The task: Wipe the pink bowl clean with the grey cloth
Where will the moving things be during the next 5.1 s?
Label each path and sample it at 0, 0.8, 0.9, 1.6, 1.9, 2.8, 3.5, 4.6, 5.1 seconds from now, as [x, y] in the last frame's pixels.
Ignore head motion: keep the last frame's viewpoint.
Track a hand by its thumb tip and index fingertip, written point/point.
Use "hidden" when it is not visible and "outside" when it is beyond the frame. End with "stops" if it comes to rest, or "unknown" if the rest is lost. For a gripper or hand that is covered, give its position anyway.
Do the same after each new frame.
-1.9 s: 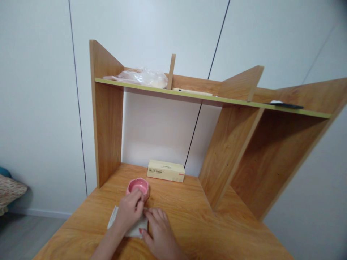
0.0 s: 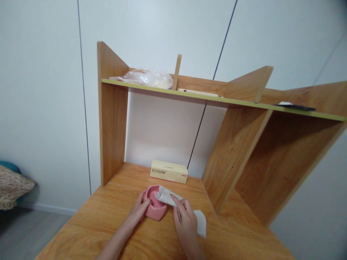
pink bowl: [155, 203] [160, 208] [162, 210] [164, 217] [165, 213] [165, 216] [164, 212] [165, 202] [160, 205]
grey cloth: [179, 205] [184, 216] [185, 217] [175, 199] [175, 199] [175, 201] [173, 209] [173, 211] [173, 205]
left hand: [151, 198]/[151, 190] [157, 213]/[159, 191] [159, 216]/[161, 192] [161, 224]/[166, 198] [166, 218]/[162, 191] [164, 224]/[164, 194] [163, 211]/[158, 191] [164, 214]/[158, 191] [159, 211]/[156, 192]
right hand: [175, 209]/[170, 197] [169, 216]/[176, 198] [170, 217]/[175, 198] [173, 207]/[181, 192] unknown

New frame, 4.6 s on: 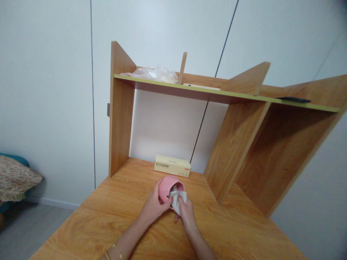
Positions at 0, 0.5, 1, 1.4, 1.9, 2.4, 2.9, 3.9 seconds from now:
pink bowl: [170, 191] [166, 194] [167, 195] [168, 197] stops
right hand: [177, 195]/[172, 201] [180, 193]/[183, 185] [176, 198]/[182, 184] [181, 197]/[182, 185] [182, 196]/[184, 184] [180, 193]/[189, 180] [183, 196]/[185, 181] [182, 194]/[185, 181]

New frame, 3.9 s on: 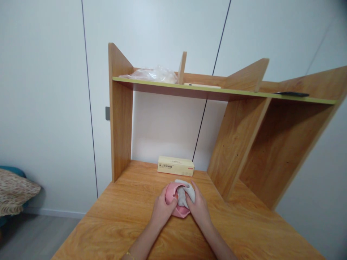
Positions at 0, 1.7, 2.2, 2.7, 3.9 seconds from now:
pink bowl: [177, 199] [182, 195] [181, 192] [179, 193] [180, 195]
left hand: [175, 199]/[171, 184] [185, 204]/[171, 182] [187, 207]/[173, 184] [179, 206]/[171, 183] [177, 206]/[173, 183]
right hand: [189, 194]/[191, 181] [193, 193]/[191, 188] [192, 192]/[189, 190] [192, 192]/[197, 180] [193, 194]/[195, 180]

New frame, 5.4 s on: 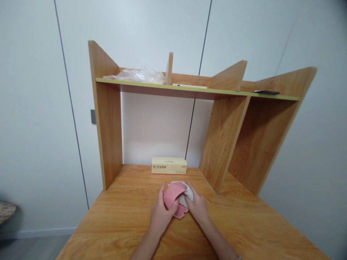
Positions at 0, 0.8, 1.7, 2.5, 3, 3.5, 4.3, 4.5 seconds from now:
pink bowl: [175, 199] [177, 201] [164, 188] [179, 192] [202, 190] [199, 189] [203, 191] [203, 191]
grey cloth: [185, 194] [185, 194] [183, 192] [185, 214] [181, 201] [181, 203] [168, 197] [168, 199]
left hand: [176, 205]/[166, 185] [175, 210]/[171, 189] [167, 191]/[163, 196] [181, 203]/[174, 193] [176, 206]/[169, 194] [173, 209]/[175, 208] [155, 191]/[156, 189] [155, 192]/[157, 188]
right hand: [187, 195]/[185, 182] [186, 193]/[190, 178] [186, 191]/[188, 184] [190, 189]/[185, 181] [212, 187]/[209, 187] [201, 187]/[199, 180] [163, 233]/[163, 200] [171, 215]/[166, 203]

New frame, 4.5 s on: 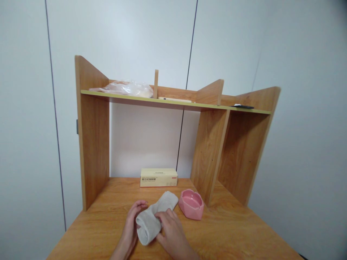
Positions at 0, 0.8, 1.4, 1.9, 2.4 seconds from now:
grey cloth: [155, 216] [165, 220] [163, 223] [176, 235] [196, 233]
left hand: [141, 209]/[144, 204] [155, 227]/[158, 214] [155, 225]/[160, 220] [152, 226]/[158, 219] [154, 227]/[160, 225]
right hand: [157, 236]/[153, 221] [171, 212]/[171, 212] [171, 218]/[171, 202] [188, 228]/[185, 227] [208, 227]/[207, 225]

